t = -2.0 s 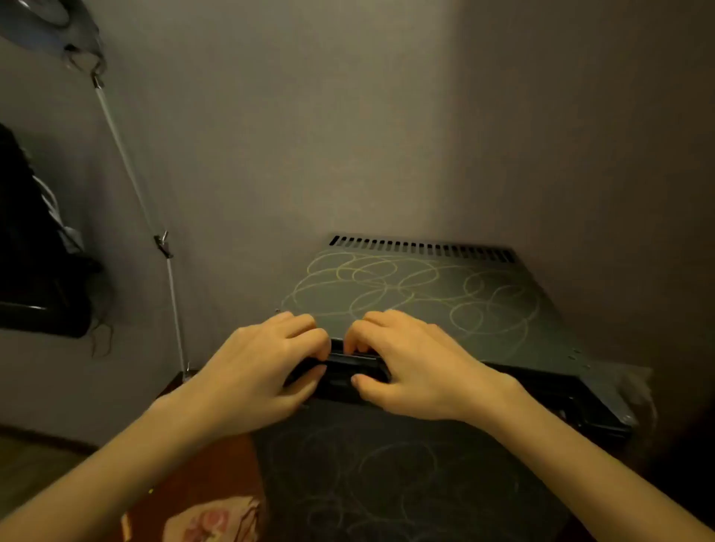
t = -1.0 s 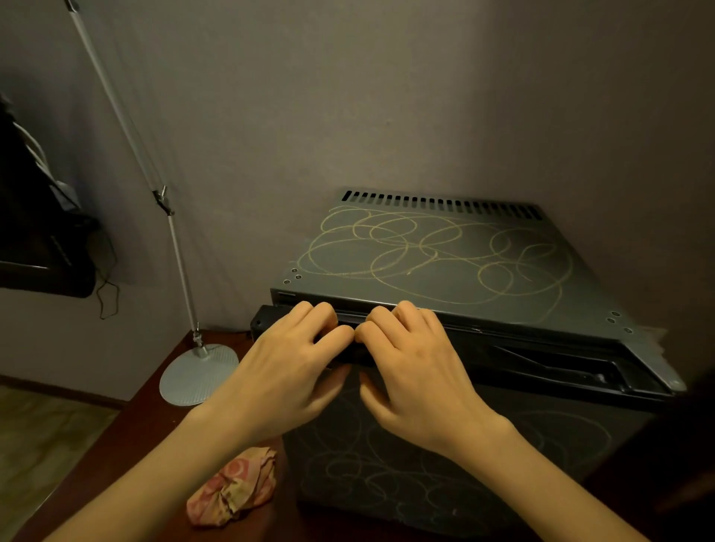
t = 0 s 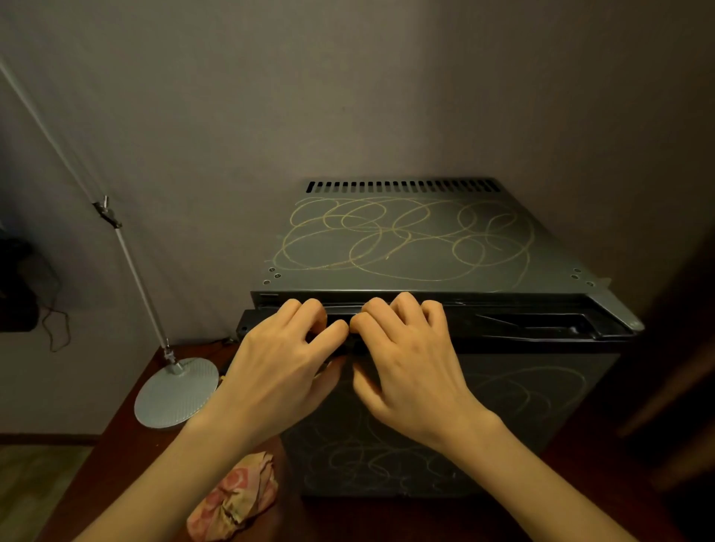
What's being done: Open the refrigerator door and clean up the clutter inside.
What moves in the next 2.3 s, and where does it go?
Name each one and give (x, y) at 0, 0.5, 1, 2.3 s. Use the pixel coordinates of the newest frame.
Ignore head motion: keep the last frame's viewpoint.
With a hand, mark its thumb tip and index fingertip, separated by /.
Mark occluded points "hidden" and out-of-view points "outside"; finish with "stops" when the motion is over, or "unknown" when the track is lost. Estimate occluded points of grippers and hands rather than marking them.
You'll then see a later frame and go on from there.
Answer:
mini fridge door: (430, 402) (438, 407) (443, 410) outside
left hand: (338, 361)/(337, 332) (345, 359)/(338, 332) (337, 359)/(336, 328) outside/(366, 515)
right hand: (354, 365)/(356, 333) (451, 355)/(471, 322) (464, 357)/(491, 331) (541, 515)/(535, 432)

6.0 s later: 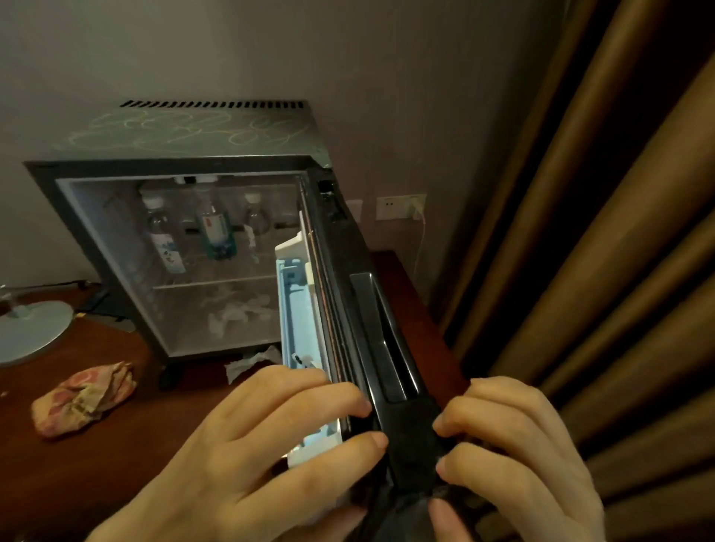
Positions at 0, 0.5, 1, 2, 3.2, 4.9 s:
small white paper scrap with black marks: (302, 362) (302, 362) (302, 362) (320, 381) (265, 427) (278, 497)

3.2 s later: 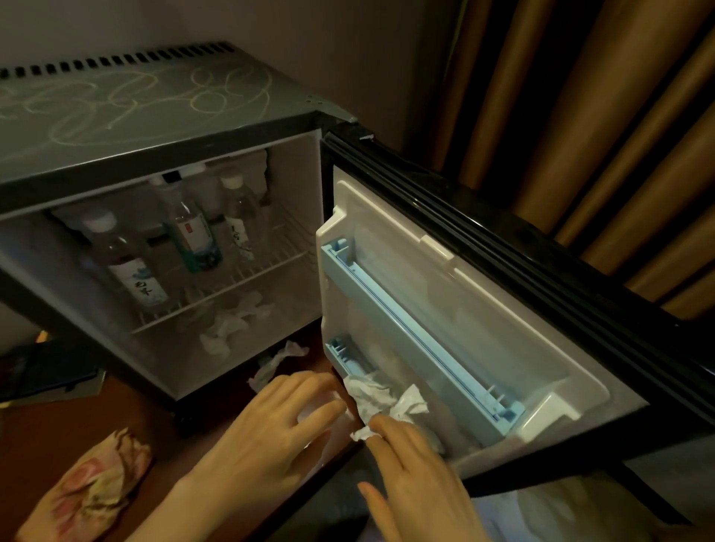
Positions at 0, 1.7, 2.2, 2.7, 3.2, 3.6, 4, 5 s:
small white paper scrap with black marks: (391, 416) (418, 469) (405, 455) (344, 419) (290, 402) (273, 401) (278, 393) (271, 399)
large crumpled white tissue: (369, 396) (394, 426) (367, 388) (272, 391) (214, 423) (181, 446) (199, 442) (227, 439)
left hand: (333, 427)/(343, 403) (406, 461)/(391, 431) (373, 405)/(362, 387) (281, 414)/(272, 394) (230, 438)/(214, 426) (199, 459)/(183, 451) (213, 458)/(198, 450) (242, 452)/(226, 444)
right hand: (353, 505)/(360, 447) outside/(379, 492) outside/(374, 494) (321, 531)/(320, 468) (267, 446)/(263, 407) (244, 442)/(239, 404) (253, 431)/(249, 396) (273, 410)/(259, 398)

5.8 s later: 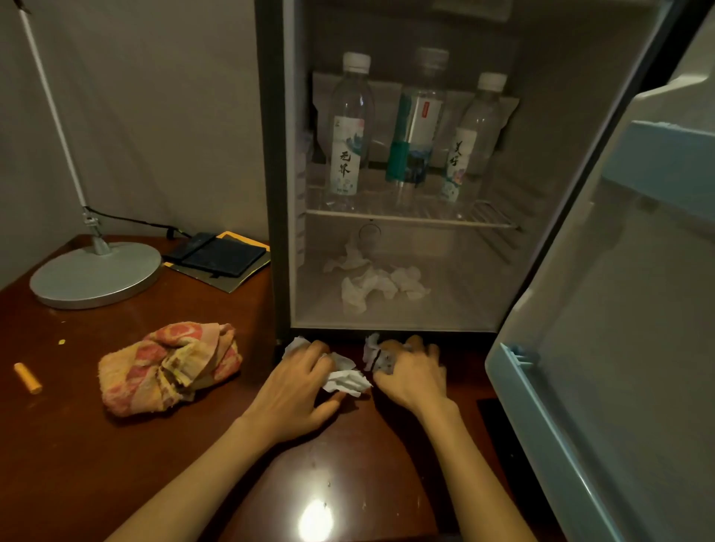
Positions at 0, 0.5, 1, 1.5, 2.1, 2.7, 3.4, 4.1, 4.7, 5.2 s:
small white paper scrap with black marks: (385, 361) (388, 362) (391, 332) (351, 279) (340, 272) (349, 295) (197, 362) outside outside outside
large crumpled white tissue: (337, 372) (337, 361) (332, 362) (326, 367) (328, 372) (297, 383) (98, 471) outside outside outside
twisted white tissue: (378, 352) (383, 359) (385, 325) hidden hidden (340, 290) (162, 368) outside outside outside
clump of crumpled white tissues: (380, 284) (380, 284) (380, 284) (380, 284) (366, 265) (338, 288) (170, 360) outside outside outside
left hand: (343, 393)/(331, 376) (344, 382)/(332, 364) (336, 385)/(323, 370) (330, 390)/(323, 366) (330, 398)/(327, 368) (303, 424)/(298, 388) outside/(51, 524) outside outside outside
right hand: (384, 367)/(386, 351) (401, 363)/(397, 349) (404, 335)/(401, 316) (341, 294)/(348, 247) (328, 274)/(340, 259) (349, 299)/(350, 289) (177, 402)/(169, 364) outside outside outside

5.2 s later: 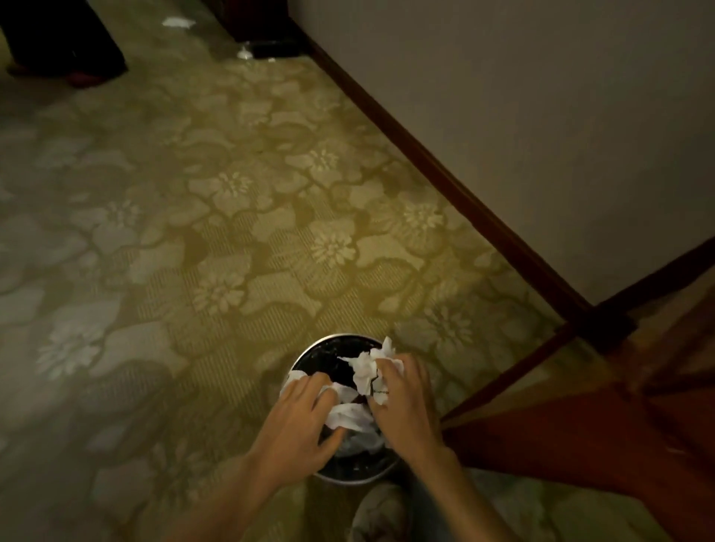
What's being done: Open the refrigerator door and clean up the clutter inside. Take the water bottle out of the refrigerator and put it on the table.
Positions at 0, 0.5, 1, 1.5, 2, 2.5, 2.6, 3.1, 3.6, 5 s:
small white paper scrap with black marks: (374, 378) (362, 408) (362, 408) (362, 408) (362, 408) hidden hidden hidden hidden hidden
clump of crumpled white tissues: (373, 368) (359, 401) (359, 401) (359, 401) (359, 401) hidden hidden hidden hidden hidden
left hand: (344, 426)/(338, 409) (342, 427)/(335, 403) (340, 452)/(332, 423) outside unknown
right hand: (369, 392)/(370, 360) (356, 406)/(361, 370) (364, 439)/(367, 393) outside/(429, 500) unknown

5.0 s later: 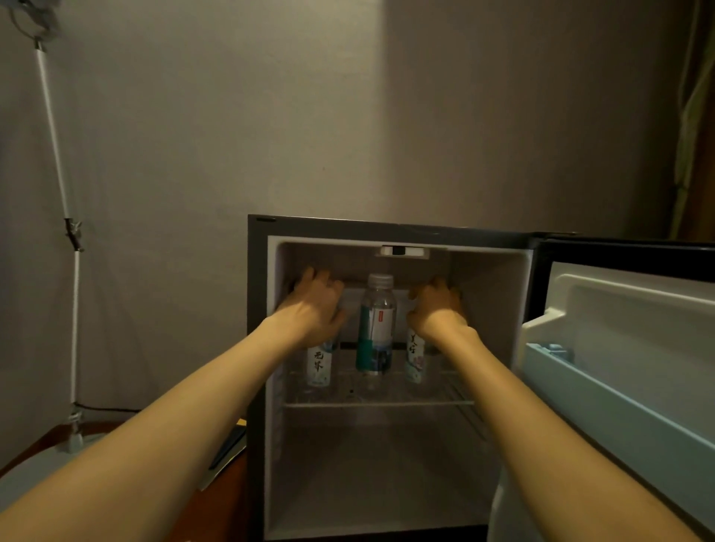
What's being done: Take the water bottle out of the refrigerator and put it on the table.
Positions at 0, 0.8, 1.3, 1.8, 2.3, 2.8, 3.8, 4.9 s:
clear bottle with white and blue label: (321, 349) (316, 360) (255, 518) outside outside outside outside outside
clear bottle with white calligraphy label: (421, 346) (419, 363) (350, 526) outside outside outside outside hidden
left hand: (346, 306)/(342, 288) (333, 340)/(330, 345) (272, 456)/(270, 454) outside outside outside outside (369, 377)/(361, 333)
right hand: (411, 311)/(415, 292) (403, 340)/(405, 330) (333, 428)/(328, 427) outside outside outside outside (383, 369)/(396, 339)

